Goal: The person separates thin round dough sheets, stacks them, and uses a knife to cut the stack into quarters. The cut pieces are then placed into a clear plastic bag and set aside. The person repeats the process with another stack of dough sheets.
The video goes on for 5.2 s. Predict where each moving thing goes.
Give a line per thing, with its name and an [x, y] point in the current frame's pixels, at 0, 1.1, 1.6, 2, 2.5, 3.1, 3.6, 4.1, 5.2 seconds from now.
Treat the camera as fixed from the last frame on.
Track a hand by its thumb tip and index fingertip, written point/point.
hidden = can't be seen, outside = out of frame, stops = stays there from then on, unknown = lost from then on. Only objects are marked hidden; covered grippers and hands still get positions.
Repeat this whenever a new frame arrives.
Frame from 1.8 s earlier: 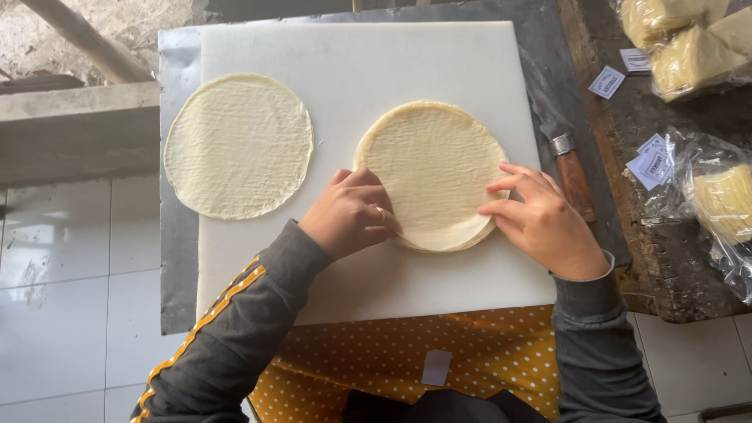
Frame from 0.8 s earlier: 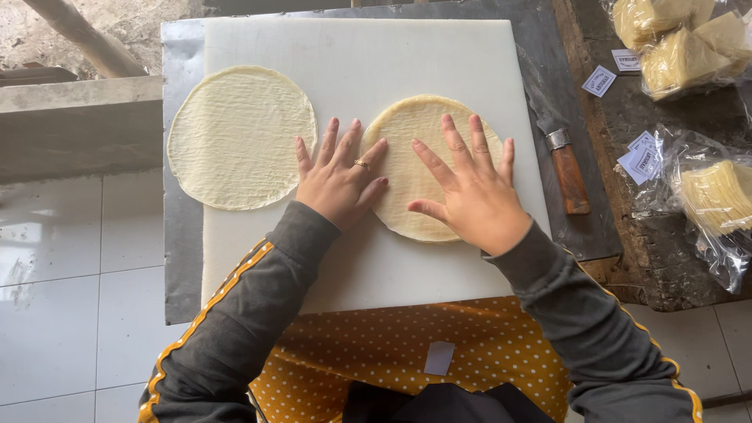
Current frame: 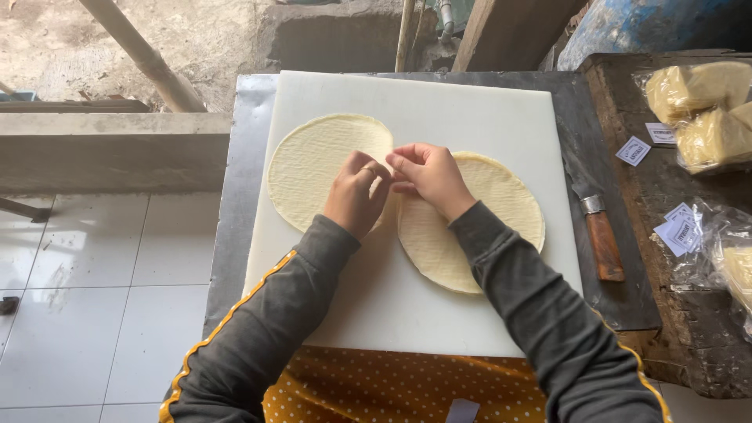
left hand: [387, 177]/[385, 174] [374, 178]/[372, 175] [373, 178]/[371, 175] [364, 172]/[368, 175] [367, 180]/[364, 174] [369, 180]/[365, 181] [364, 179]/[366, 183] [367, 181]/[370, 187] [371, 192]/[362, 179]
right hand: [392, 154]/[389, 155] [386, 170]/[387, 144] [387, 173]/[393, 148] [381, 182]/[384, 150] [380, 184]/[380, 159] [377, 187]/[379, 170] [378, 186]/[380, 172] [377, 190]/[378, 188] [382, 190]/[383, 187]

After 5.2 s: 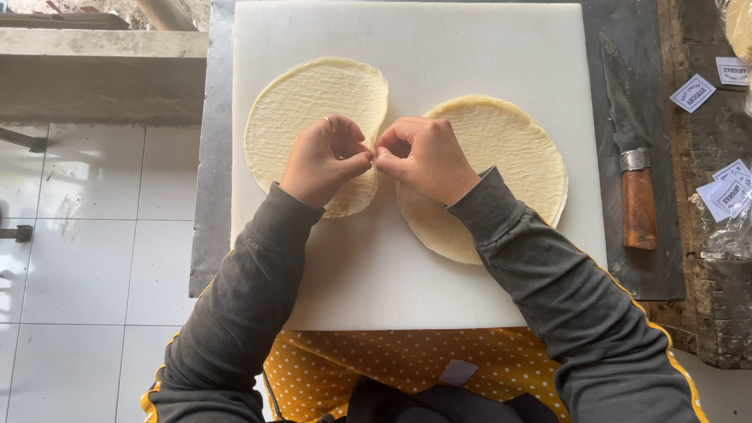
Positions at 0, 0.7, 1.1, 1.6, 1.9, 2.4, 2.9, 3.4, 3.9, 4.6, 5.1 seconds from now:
thin round dough sheet: hidden hidden hidden hidden hidden hidden hidden hidden [371, 134] [378, 144] [388, 148]
thin round dough sheet: [315, 135] [314, 136] [314, 136] [322, 136] [322, 135] [331, 127] [334, 127] [333, 126] [328, 118] [325, 128] [336, 135]
left hand: [368, 155]/[359, 139] [369, 155]/[360, 144] [363, 147]/[356, 138] [378, 179]/[358, 160] [387, 215]/[369, 194] [361, 140]/[361, 140] [363, 141]/[358, 133] [367, 143]/[362, 133] [334, 139]/[361, 135] [340, 133]/[366, 116] [358, 134]/[364, 110]
right hand: [380, 154]/[382, 149] [382, 157]/[380, 151] [381, 151]/[375, 146] [382, 127]/[382, 122] [397, 131]/[384, 129] [409, 101]/[408, 97] [382, 138]/[386, 130] [383, 142]/[393, 120] [395, 146]/[381, 144] [393, 131]/[373, 129] [388, 125]/[404, 122]

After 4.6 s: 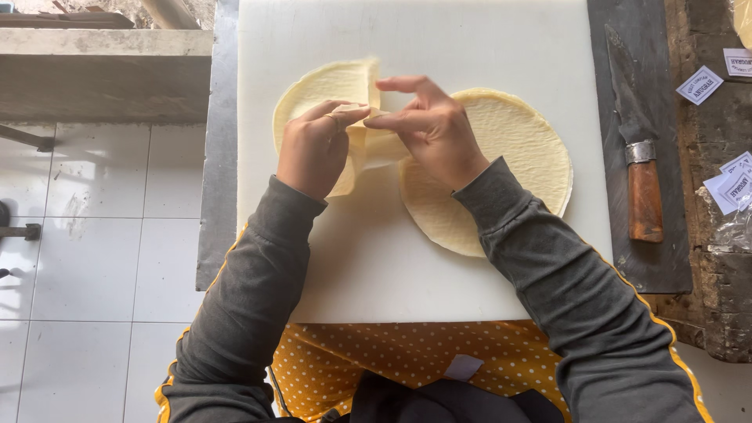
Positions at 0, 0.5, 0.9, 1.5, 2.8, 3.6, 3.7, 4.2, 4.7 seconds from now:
thin round dough sheet: [378, 139] [388, 142] [389, 150] [381, 146] [386, 124] [389, 124] [388, 111] [393, 129] [682, 150]
thin round dough sheet: [325, 123] [337, 130] [347, 138] [353, 143] [322, 126] [313, 118] [300, 107] [285, 115] [304, 134]
left hand: [340, 128]/[366, 110] [358, 129]/[363, 105] [356, 119]/[348, 110] [363, 127]/[358, 114] [298, 93]/[296, 89] [282, 81]/[282, 79] [262, 86]/[271, 82] [227, 79]/[249, 83] [266, 74]/[237, 75]
right hand: [394, 126]/[373, 123] [388, 120]/[405, 117] [389, 114]/[384, 107] [380, 127]/[387, 121] [405, 108]/[398, 95] [404, 108]/[402, 107] [420, 92]/[409, 86] [426, 113]/[417, 106] [683, 141]/[674, 133]

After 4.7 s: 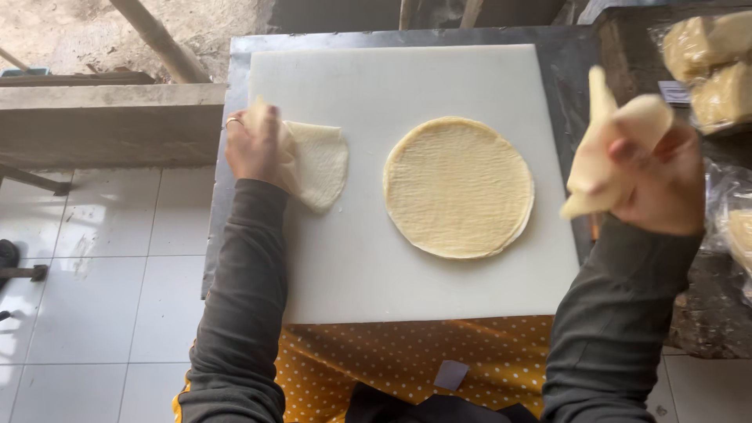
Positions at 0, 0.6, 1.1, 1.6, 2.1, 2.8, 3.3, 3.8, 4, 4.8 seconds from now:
thin round dough sheet: [611, 147] [482, 225] [463, 195] [462, 177] [462, 178] [461, 182] [461, 182] [461, 182] [461, 182] hidden
thin round dough sheet: [303, 159] [292, 151] [292, 151] [292, 151] [292, 151] [292, 151] [292, 151] [298, 142] [376, 116] [471, 187]
left hand: [271, 106]/[246, 108] [423, 211]/[402, 157] [425, 128]/[407, 90] [409, 134]/[401, 107] [400, 165]/[390, 122] [449, 172]/[437, 122] [430, 141]/[399, 123] [345, 112]/[337, 113] [357, 110]/[361, 107] [429, 131]/[419, 118]
right hand: [607, 137]/[602, 133] [521, 218]/[510, 207] [504, 157]/[517, 128] [514, 155]/[530, 119] [518, 193]/[531, 160] [518, 177]/[536, 146] [465, 206]/[479, 156] [466, 193]/[483, 144] [462, 196]/[502, 123] [521, 153]/[533, 141]

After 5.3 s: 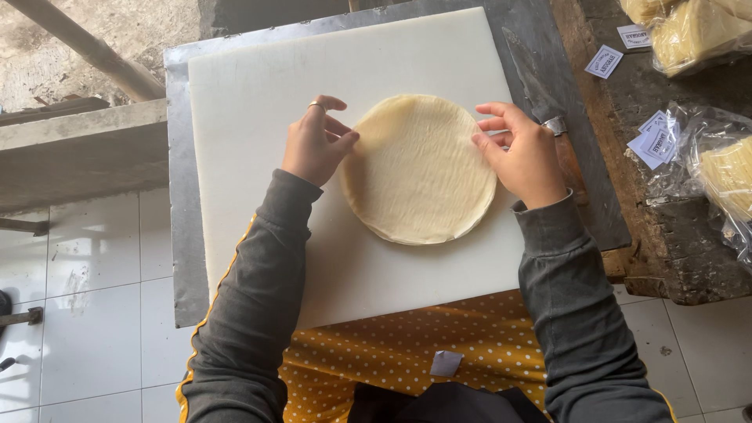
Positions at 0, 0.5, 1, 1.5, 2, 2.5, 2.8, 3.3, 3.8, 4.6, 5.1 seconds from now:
knife with wooden handle: [552, 126] [552, 126] [552, 126] [550, 127] [564, 163] [575, 127] [570, 125] [472, 133] [465, 144] [438, 192] [445, 190]
left hand: [355, 136]/[343, 108] [348, 167]/[338, 133] [409, 176]/[388, 115] [445, 235]/[451, 168] [448, 236]/[450, 167] [475, 206]/[468, 139] [493, 206]/[479, 145] [441, 188]/[417, 128] [399, 135]/[383, 110] [344, 88]/[343, 93] [343, 86]/[343, 90]
right hand: [477, 136]/[484, 109] [476, 160]/[490, 132] [479, 164]/[492, 131] [552, 165]/[565, 124] [534, 193]/[541, 167] [546, 161]/[547, 160] [542, 162]/[543, 152] [475, 177]/[478, 147] [476, 179]/[479, 152] [452, 219]/[465, 202] [448, 219]/[470, 217]

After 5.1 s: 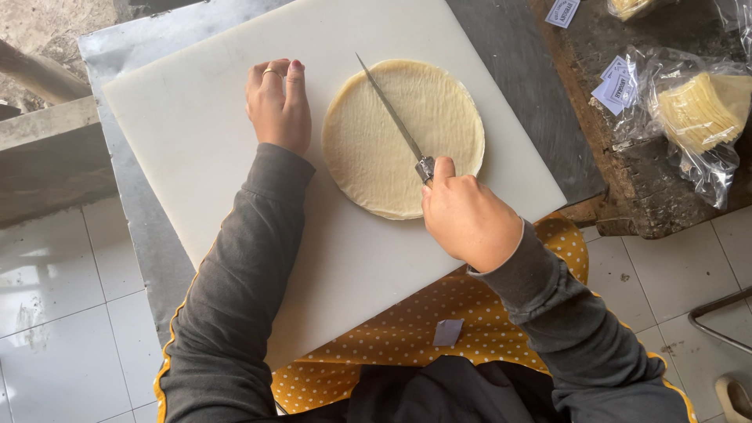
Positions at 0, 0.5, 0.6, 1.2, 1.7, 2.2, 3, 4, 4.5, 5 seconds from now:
knife with wooden handle: [421, 161] [419, 162] [419, 162] [417, 163] [417, 158] [402, 149] [407, 158] [409, 165] [423, 185] [426, 191]
left hand: [294, 64]/[295, 69] [305, 69]/[298, 66] [330, 85]/[321, 77] [387, 141]/[367, 100] [393, 145]/[368, 94] [391, 145]/[366, 99] [391, 140]/[365, 91] [390, 144]/[366, 98] stops
right hand: [426, 191]/[447, 185] [424, 193]/[443, 181] [423, 193]/[443, 179] [421, 196]/[442, 184] [423, 187]/[445, 175] [423, 189]/[433, 158] [421, 186]/[431, 172] [426, 195]/[439, 179] [427, 214]/[456, 201] [434, 220]/[454, 208]

